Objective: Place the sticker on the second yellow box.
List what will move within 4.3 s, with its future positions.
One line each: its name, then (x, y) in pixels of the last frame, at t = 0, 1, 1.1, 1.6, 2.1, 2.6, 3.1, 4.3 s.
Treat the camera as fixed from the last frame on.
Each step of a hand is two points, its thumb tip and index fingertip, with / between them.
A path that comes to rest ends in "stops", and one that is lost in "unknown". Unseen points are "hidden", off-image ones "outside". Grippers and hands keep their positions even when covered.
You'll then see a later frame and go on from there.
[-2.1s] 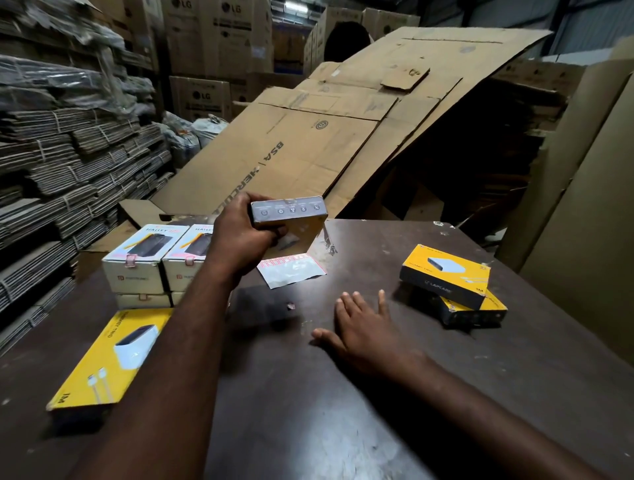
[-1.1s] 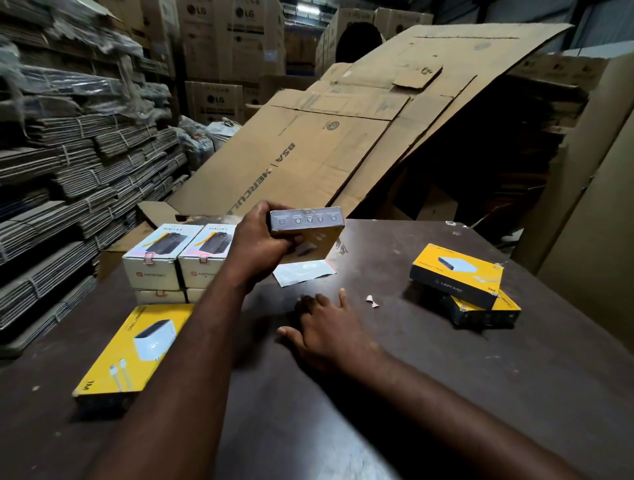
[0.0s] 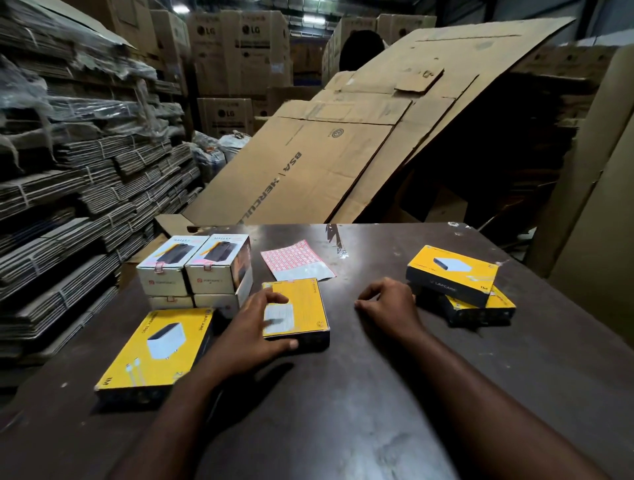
pink and white sticker sheet: (296, 261) (297, 254) (300, 254) (303, 254) (297, 232) (306, 241) (318, 257) (299, 251)
left hand: (294, 343)/(288, 304) (284, 259)/(285, 259) (281, 262)/(281, 263) (295, 264)/(282, 265) (291, 245)/(286, 243) (291, 247)/(296, 238) (298, 242)/(304, 227) (292, 226)/(301, 217)
right hand: (356, 304)/(359, 301) (320, 269)/(328, 271) (319, 268)/(324, 271) (316, 272)/(322, 270) (321, 258)/(327, 266) (322, 239)/(323, 246) (300, 233)/(301, 220) (304, 216)/(299, 218)

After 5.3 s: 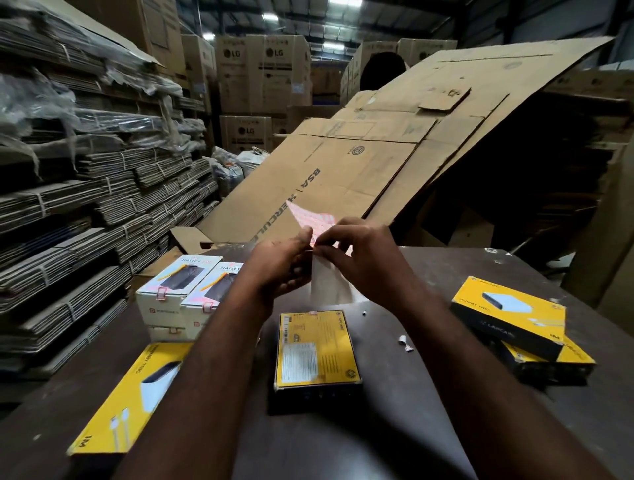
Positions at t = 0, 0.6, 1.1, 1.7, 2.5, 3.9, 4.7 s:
yellow charger box: (317, 354) (317, 354) (317, 354) (317, 354) (319, 355) (331, 334) (346, 320)
pink and white sticker sheet: (325, 252) (316, 259) (309, 254) (360, 312) stops
small pink sticker: hidden hidden (318, 245) (327, 250) (338, 274) (342, 337) (357, 308)
left hand: (313, 228)/(315, 250) (303, 243)/(304, 255) (290, 236)/(293, 246) (313, 287)/(311, 279) (323, 298)/(337, 280) (299, 316)/(310, 312) (324, 314)/(329, 318)
right hand: (318, 248)/(318, 243) (314, 252)/(312, 249) (320, 238)/(319, 236) (328, 252)/(325, 242) (337, 274)/(340, 274) (341, 342)/(339, 287) (356, 313)/(354, 277)

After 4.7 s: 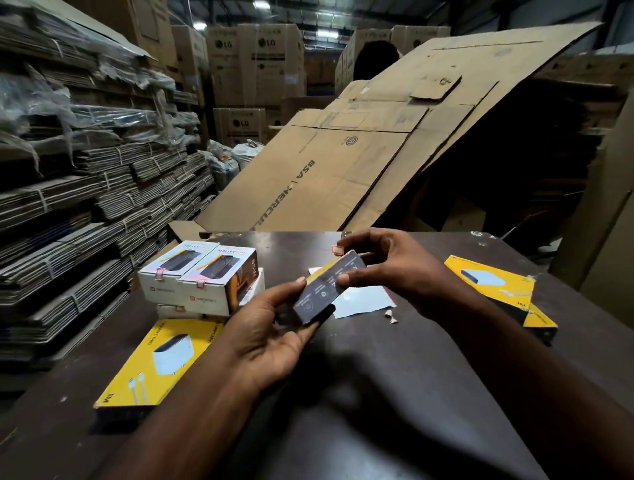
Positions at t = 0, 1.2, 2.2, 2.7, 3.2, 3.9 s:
yellow charger box: (328, 284) (313, 221) (329, 241) (329, 239) (322, 227) (327, 204)
small pink sticker: (342, 280) (336, 225) (338, 235) (338, 239) (335, 228) hidden
left hand: (312, 284)/(316, 288) (310, 205)/(305, 213) (325, 214)/(318, 228) (326, 214)/(321, 228) (320, 218)/(316, 226) (318, 207)/(320, 203)
right hand: (341, 284)/(338, 253) (336, 221)/(334, 223) (338, 224)/(331, 227) (336, 236)/(332, 230) (330, 230)/(329, 184) (334, 219)/(331, 212)

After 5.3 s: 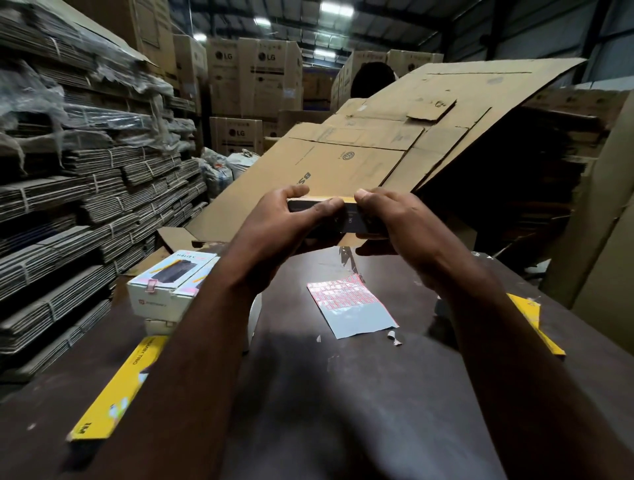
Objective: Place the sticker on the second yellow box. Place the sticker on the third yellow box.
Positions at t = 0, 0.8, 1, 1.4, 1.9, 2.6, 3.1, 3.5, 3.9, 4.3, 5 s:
yellow charger box: (336, 216) (336, 189) (338, 189) (334, 191) (332, 206) (335, 221) (302, 243) (196, 313) (161, 356) (151, 388) (163, 370)
small pink sticker: hidden (340, 220) (340, 220) (339, 221) (335, 252) hidden hidden hidden hidden hidden hidden
left hand: (341, 202)/(313, 190) (333, 211)/(311, 176) (322, 207)/(313, 174) (338, 210)/(311, 177) (314, 204)/(308, 186) (328, 233)/(322, 201) (284, 227)/(272, 211) (162, 304)/(157, 280) (113, 356)/(115, 345) (109, 390)/(105, 390) (133, 358)/(121, 342)
right hand: (358, 192)/(347, 212) (349, 200)/(363, 172) (336, 207)/(366, 172) (348, 197)/(369, 173) (352, 203)/(356, 201) (347, 210)/(350, 206) (320, 229)/(312, 239) (219, 316)/(217, 330) (174, 366)/(176, 360) (164, 395)/(169, 401) (189, 370)/(201, 351)

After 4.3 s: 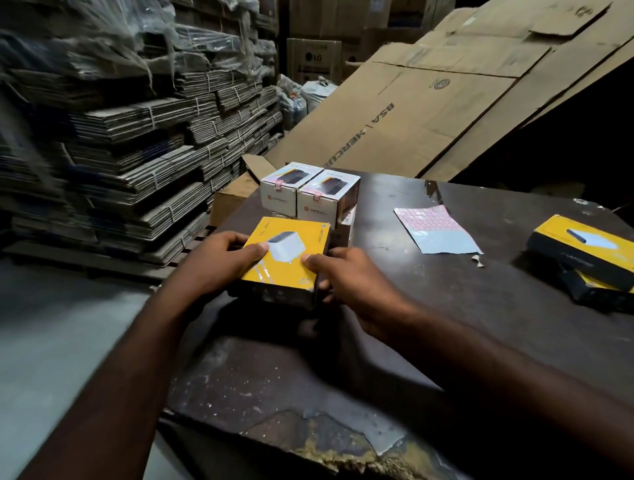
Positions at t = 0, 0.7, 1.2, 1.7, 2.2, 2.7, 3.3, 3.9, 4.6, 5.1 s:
yellow charger box: (283, 258) (286, 251) (270, 251) stops
yellow charger box: (584, 248) (584, 248) (584, 248) (584, 248) (597, 246) (537, 235) (458, 168) (468, 161) (466, 181) (454, 187)
small pink sticker: hidden hidden hidden hidden hidden hidden hidden (499, 112) (500, 137) (495, 140)
left hand: (271, 245)/(264, 247) (276, 233)/(263, 222) (339, 227)/(334, 217) (426, 215)/(418, 209) (583, 259)/(575, 257) (538, 235)/(519, 234) (430, 129)/(427, 150) (461, 111)/(462, 131) (480, 130)/(467, 133) (471, 129)/(445, 138)
right hand: (304, 257)/(306, 262) (315, 247)/(320, 238) (339, 229)/(343, 207) (459, 216)/(461, 202) (611, 234)/outside (557, 239)/(569, 240) (461, 197)/(469, 163) (499, 135)/(504, 129) (508, 122)/(504, 125) (519, 118)/(514, 120)

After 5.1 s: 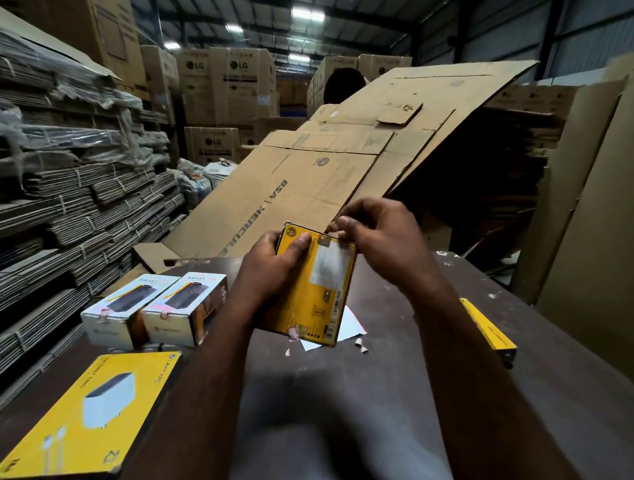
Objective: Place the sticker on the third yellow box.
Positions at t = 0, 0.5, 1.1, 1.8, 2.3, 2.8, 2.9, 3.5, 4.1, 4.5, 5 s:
yellow charger box: (308, 284) (304, 294) (307, 291) (307, 278) (302, 274) (309, 262) (306, 260) (310, 262) (328, 230) (332, 228) (324, 235)
small pink sticker: (325, 240) (326, 251) (331, 247) (331, 230) (331, 220) (325, 204) (323, 204) (320, 204) (336, 204) (339, 203) (334, 212)
left hand: (306, 229)/(293, 235) (312, 238)/(306, 241) (314, 233)/(305, 236) (318, 223)/(304, 219) (308, 223)/(302, 214) (303, 208)/(297, 206) (300, 206)/(293, 204) (315, 203)/(293, 211) (318, 225)/(304, 193) (324, 222)/(310, 191) (329, 201)/(317, 198)
right hand: (340, 219)/(335, 222) (329, 236)/(324, 239) (334, 228)/(328, 231) (331, 224)/(330, 221) (323, 219)/(335, 192) (332, 196)/(327, 206) (330, 194)/(325, 206) (343, 193)/(321, 207) (333, 209)/(346, 184) (350, 189)/(359, 184) (367, 190)/(369, 189)

